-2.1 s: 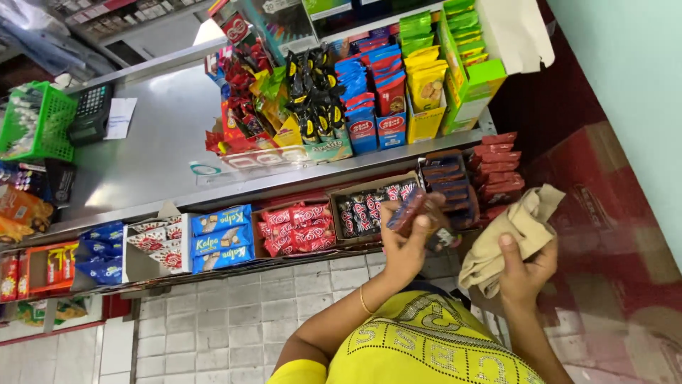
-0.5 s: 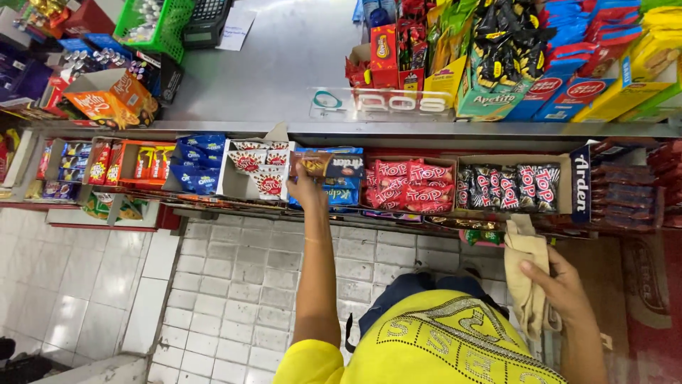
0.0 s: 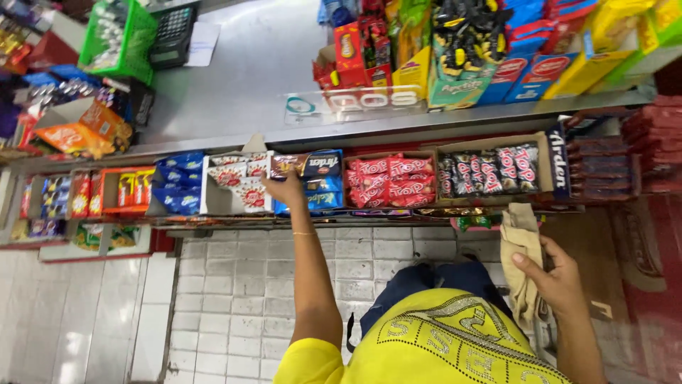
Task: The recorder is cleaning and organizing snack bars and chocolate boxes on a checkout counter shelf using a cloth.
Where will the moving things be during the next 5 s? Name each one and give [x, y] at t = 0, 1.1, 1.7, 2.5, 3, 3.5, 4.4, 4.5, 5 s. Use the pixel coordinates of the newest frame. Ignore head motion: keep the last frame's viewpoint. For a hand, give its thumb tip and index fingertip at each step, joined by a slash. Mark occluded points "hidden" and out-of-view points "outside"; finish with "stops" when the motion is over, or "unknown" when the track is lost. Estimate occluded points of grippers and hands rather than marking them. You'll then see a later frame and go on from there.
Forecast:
beige cloth: [522, 267] outside [632, 214] outside [680, 221] [672, 193] [537, 189] [542, 182] [527, 194]
brown and navy Arden cookie pack: [306, 165] [334, 153] [317, 159] [523, 143] [557, 134] stops
brown and navy Arden cookie pack: hidden hidden hidden hidden [590, 117] [583, 90] [509, 193] [513, 195] [495, 155]
left hand: [292, 166]/[264, 170] [484, 172]/[489, 164] [315, 176]/[309, 145] [488, 162]/[498, 144] [573, 124]/[575, 100] [574, 94]/[552, 93] [490, 127]/[495, 127] [493, 131]/[504, 136] [457, 133]/[478, 128]
right hand: [519, 259]/[526, 237] outside [635, 215]/[656, 193] [662, 246]/outside [658, 225]/outside [660, 197]/outside [525, 207]/[527, 183] [525, 197]/[530, 171] [524, 213]/[521, 191]

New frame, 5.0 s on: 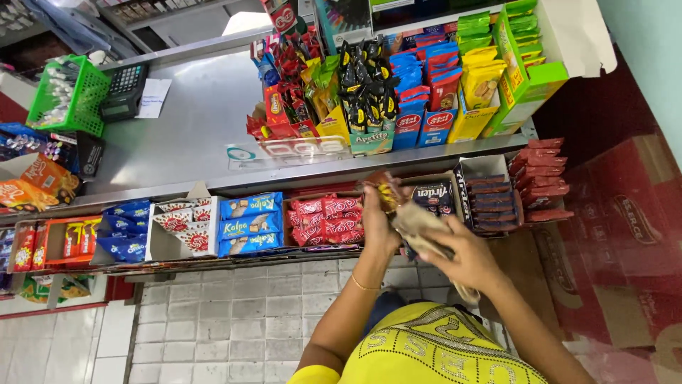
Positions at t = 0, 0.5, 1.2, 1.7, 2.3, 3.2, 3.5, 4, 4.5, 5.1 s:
beige cloth: [428, 237] [531, 262] [536, 256] [543, 256] [458, 256] [463, 207] [444, 240] [550, 267] [554, 262] [475, 197]
brown and navy Arden cookie pack: [394, 205] [405, 200] [416, 213] stops
brown and navy Arden cookie pack: hidden hidden [479, 179] [460, 140] [430, 169] [413, 214] [390, 194] [405, 190] stops
brown and navy Arden cookie pack: hidden hidden hidden hidden hidden hidden hidden hidden [479, 183] [451, 175]
left hand: [365, 186]/[385, 179] [372, 207]/[380, 205] [457, 190]/[457, 177] [447, 132]/[445, 134] [424, 177]/[408, 157] [404, 212]/[402, 192] [377, 190]/[380, 173] [392, 195]/[395, 182] [461, 186]/[462, 182] [437, 186]/[441, 190]
right hand: [427, 255]/[424, 234] [519, 268]/[528, 242] [525, 264]/[536, 241] [533, 256]/[547, 234] [452, 255]/[452, 225] [454, 194]/[458, 185] [428, 239]/[425, 227] [542, 271]/[541, 243] [548, 265]/[554, 241] [462, 200]/[478, 175]

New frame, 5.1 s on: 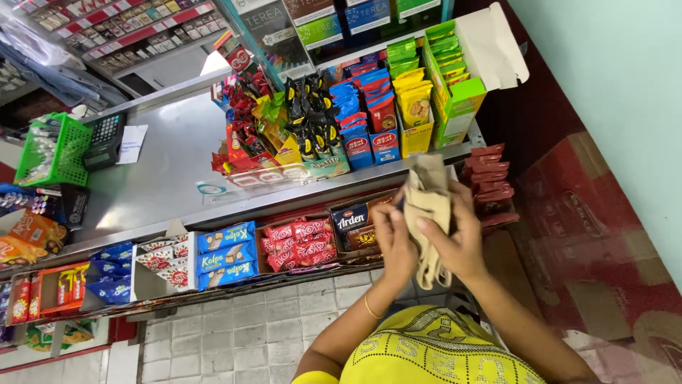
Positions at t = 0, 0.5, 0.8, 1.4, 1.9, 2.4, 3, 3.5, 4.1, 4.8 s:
beige cloth: [428, 215] [438, 232] [424, 252] [456, 229] [498, 247] [511, 261] [528, 255] [424, 214] [439, 233] [393, 273]
brown and navy Arden cookie pack: [400, 198] [365, 210] [347, 217] [375, 262] [372, 221] [381, 216] [379, 218] [379, 218] hidden hidden
brown and navy Arden cookie pack: hidden hidden hidden hidden hidden [449, 205] [436, 196] [409, 199] [366, 205] [347, 224]
left hand: [393, 208]/[399, 211] [308, 215]/[319, 214] [307, 205]/[330, 189] [398, 240]/[402, 223] [398, 230]/[402, 205] [398, 228]/[403, 215] [425, 196]/[427, 195] [385, 189]/[390, 193] [306, 205]/[315, 206] [323, 190]/[351, 187]
right hand: [416, 220]/[430, 195] [435, 217]/[433, 202] [420, 253]/[422, 222] [446, 234]/[448, 206] [486, 252]/[497, 221] [498, 265]/[509, 234] [514, 260]/[526, 230] [412, 219]/[424, 185] [432, 225]/[440, 203] [392, 302]/[379, 278]

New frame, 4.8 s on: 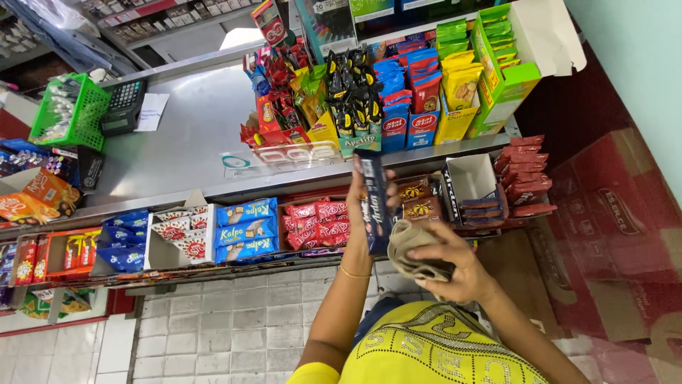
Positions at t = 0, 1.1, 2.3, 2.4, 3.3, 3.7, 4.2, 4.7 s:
beige cloth: [418, 254] [537, 236] [503, 215] [467, 203] [478, 227] [497, 242] [511, 248] [546, 254]
brown and navy Arden cookie pack: [374, 203] [393, 198] stops
brown and navy Arden cookie pack: hidden [473, 205] [444, 167] [441, 170] [380, 180] [400, 202] [402, 215] [408, 210]
left hand: [350, 168]/[379, 167] [426, 205]/[428, 182] [422, 170]/[421, 174] [424, 177]/[424, 181] [333, 188]/[339, 185] [360, 213]/[361, 215] [364, 233]/[359, 232] [419, 218]/[421, 212]
right hand: [414, 282]/[404, 257] [522, 242]/[540, 212] [483, 208]/[503, 186] [453, 200]/[472, 176] [461, 221]/[475, 201] [483, 236]/[500, 216] [495, 243]/[512, 224] [540, 252]/[555, 228]

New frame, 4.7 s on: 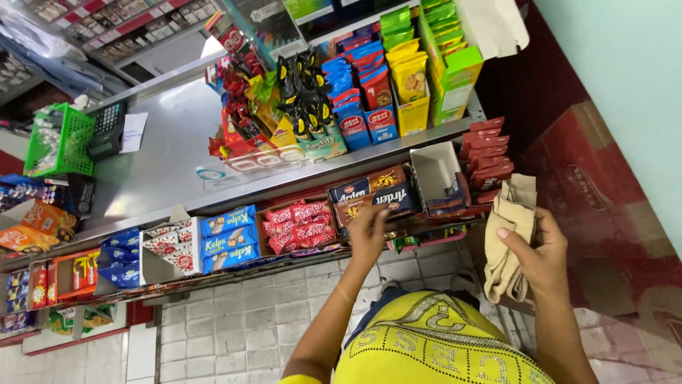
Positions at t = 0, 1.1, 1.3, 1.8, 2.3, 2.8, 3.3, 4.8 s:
beige cloth: [509, 237] [456, 187] [400, 173] [421, 230] [390, 227] [460, 216] [489, 236] [396, 212]
brown and navy Arden cookie pack: [445, 201] [407, 157] [365, 162] [341, 187] [372, 245] [335, 201] [366, 186] hidden
brown and navy Arden cookie pack: hidden hidden hidden hidden hidden hidden [439, 204] [367, 199]
left hand: [385, 212]/[387, 206] [382, 148]/[375, 154] [354, 162]/[355, 167] [292, 177]/[305, 178] [368, 192]/[383, 197] [347, 202]/[342, 173] [395, 180]/[394, 158] [331, 206]/[343, 205]
right hand: [504, 235]/[517, 211] [440, 186]/[461, 157] [387, 193]/[393, 161] [413, 217]/[412, 201] [391, 243]/[380, 223] [445, 218]/[455, 185] [469, 239]/[479, 208] [386, 225]/[387, 198]

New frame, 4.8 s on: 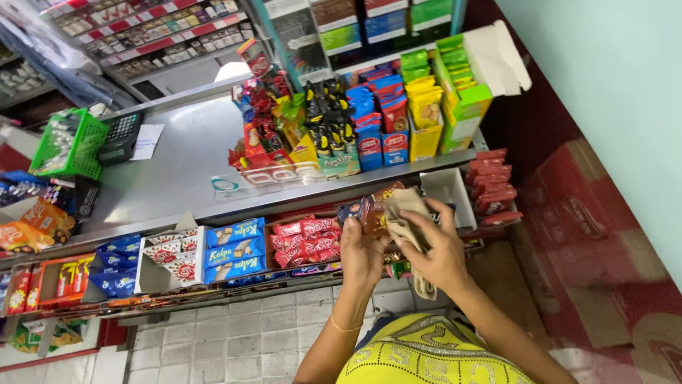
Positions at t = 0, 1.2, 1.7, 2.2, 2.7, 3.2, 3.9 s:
beige cloth: [410, 226] [391, 261] [474, 240] [483, 252] [511, 257] [515, 257] [454, 229]
brown and navy Arden cookie pack: [386, 211] [371, 247] [389, 262] [377, 198] [373, 198] [367, 201] [367, 201]
brown and navy Arden cookie pack: hidden hidden hidden hidden [452, 225] [441, 206] [401, 209]
left hand: [347, 218]/[359, 218] [365, 229]/[380, 231] [399, 277]/[403, 241] [376, 217]/[379, 186] [419, 223]/[416, 198] [442, 213]/[444, 193] [364, 201]/[374, 197]
right hand: [400, 239]/[403, 212] [393, 286]/[383, 266] [465, 242]/[470, 218] [473, 259]/[477, 229] [497, 262]/[505, 233] [502, 255]/[515, 231] [440, 235]/[450, 212]

